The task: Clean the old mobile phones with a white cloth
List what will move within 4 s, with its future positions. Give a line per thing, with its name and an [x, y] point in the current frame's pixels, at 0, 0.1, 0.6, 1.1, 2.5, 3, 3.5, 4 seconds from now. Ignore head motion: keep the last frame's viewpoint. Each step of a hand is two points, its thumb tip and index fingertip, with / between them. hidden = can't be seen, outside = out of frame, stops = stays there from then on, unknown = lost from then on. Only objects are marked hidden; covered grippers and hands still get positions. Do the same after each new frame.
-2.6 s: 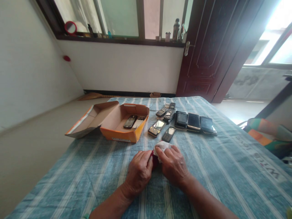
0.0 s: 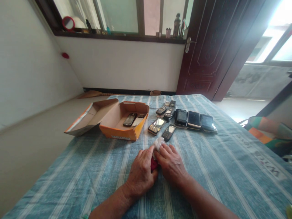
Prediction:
magenta mobile phone: [154, 163] [155, 160] [155, 161] [158, 158] [155, 160] [154, 165] [156, 160] [158, 158]
white cloth: [158, 145] [161, 142] [159, 143] [164, 141] [162, 143] [159, 145] [162, 143] [159, 145]
right hand: [157, 157]/[153, 152] [161, 154]/[156, 150] [158, 155]/[154, 151] [164, 149]/[161, 149] [160, 155]/[158, 151] [156, 159]/[153, 153] [161, 154]/[158, 152] [155, 161]/[152, 154]

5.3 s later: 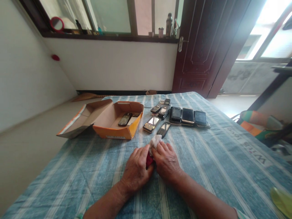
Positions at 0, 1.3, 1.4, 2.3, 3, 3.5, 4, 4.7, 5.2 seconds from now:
magenta mobile phone: [150, 159] [150, 153] [150, 152] [151, 147] [152, 149] [152, 150] [152, 150] [153, 152] [155, 149]
white cloth: [155, 142] [152, 145] [152, 144] [155, 149] [152, 153] [152, 154] [157, 148] [161, 143] [153, 154]
left hand: [149, 161]/[151, 146] [144, 158]/[149, 145] [145, 158]/[150, 146] [144, 160]/[151, 150] [145, 160]/[151, 149] [146, 158]/[151, 149] [148, 157]/[151, 148] [148, 159]/[152, 146] [150, 161]/[152, 146]
right hand: [153, 154]/[151, 151] [147, 165]/[147, 152] [148, 162]/[146, 151] [150, 162]/[149, 161] [154, 160]/[151, 160] [153, 158]/[154, 160] [157, 153]/[156, 156] [164, 147]/[162, 151] [151, 165]/[150, 167]

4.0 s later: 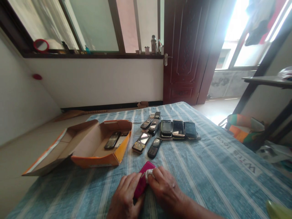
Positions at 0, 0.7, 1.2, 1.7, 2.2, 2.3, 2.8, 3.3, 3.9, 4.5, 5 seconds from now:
magenta mobile phone: [143, 178] [145, 181] [147, 176] [145, 182] [145, 180] [143, 183] [146, 178] [142, 185] stops
white cloth: [149, 174] [154, 167] [146, 182] [154, 166] [147, 178] [147, 175] [146, 178] [148, 173] [152, 168] [150, 170] [149, 172]
left hand: [140, 187]/[143, 176] [139, 190]/[143, 173] [142, 193]/[143, 174] stops
right hand: [150, 182]/[149, 185] [157, 171]/[155, 176] [142, 199]/[143, 200] [155, 171]/[154, 177] [143, 194]/[145, 195] [146, 186]/[148, 188] [143, 193]/[143, 194] [145, 188]/[145, 187] [151, 176]/[151, 179] [147, 183]/[149, 184] [146, 186]/[147, 187]

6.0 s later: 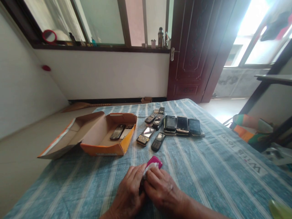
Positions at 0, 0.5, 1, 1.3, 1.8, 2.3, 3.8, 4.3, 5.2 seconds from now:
magenta mobile phone: [150, 168] [152, 165] [154, 165] [146, 176] [149, 174] [147, 174] [148, 176] [153, 166] [155, 164]
white cloth: [150, 167] [152, 164] [153, 163] [153, 161] [155, 158] [152, 164] [154, 160] [153, 164] [152, 163]
right hand: [145, 186]/[145, 186] [143, 184]/[140, 178] [143, 183]/[140, 177] [149, 173]/[149, 174] [154, 165]/[155, 168] [148, 179]/[147, 178] [154, 167]/[154, 171] [143, 187]/[143, 186] [139, 188]/[139, 181]

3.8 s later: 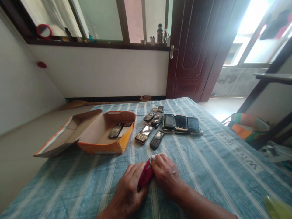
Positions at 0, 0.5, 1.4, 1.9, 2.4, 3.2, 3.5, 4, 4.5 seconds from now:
magenta mobile phone: [146, 173] [152, 164] [153, 162] [152, 164] [147, 174] [148, 171] [148, 170] stops
white cloth: [153, 158] [152, 162] [150, 161] [152, 158] [153, 155] [157, 160] [153, 167] [147, 175] [146, 175]
left hand: [145, 179]/[149, 165] [143, 182]/[148, 166] [139, 182]/[148, 165] [143, 181]/[147, 164] [144, 179]/[148, 165] [144, 180]/[149, 165] stops
right hand: [152, 165]/[152, 168] [141, 185]/[141, 184] [137, 185]/[137, 179] [141, 177]/[142, 173] [153, 163]/[152, 163] [159, 170]/[157, 171] [153, 179]/[151, 178] [148, 188]/[147, 190] [148, 186]/[147, 188]

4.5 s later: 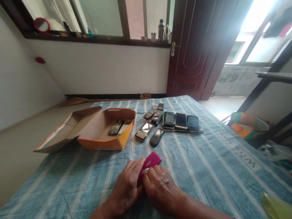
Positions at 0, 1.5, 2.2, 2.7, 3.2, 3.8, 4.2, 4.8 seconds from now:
white cloth: [146, 172] [145, 171] [146, 170] [155, 159] [158, 155] [148, 166] [142, 173] [139, 178]
left hand: [145, 177]/[148, 160] [146, 177]/[147, 161] [145, 177]/[147, 161] [145, 177]/[148, 161] [144, 179]/[148, 162] [144, 181]/[148, 162] [139, 186]/[145, 163] [138, 186]/[147, 165]
right hand: [147, 182]/[146, 184] [148, 184]/[147, 185] [148, 180]/[148, 182] [158, 166]/[156, 167] [162, 160]/[160, 163] [150, 177]/[148, 177] [144, 186]/[142, 185] [144, 190]/[142, 191]

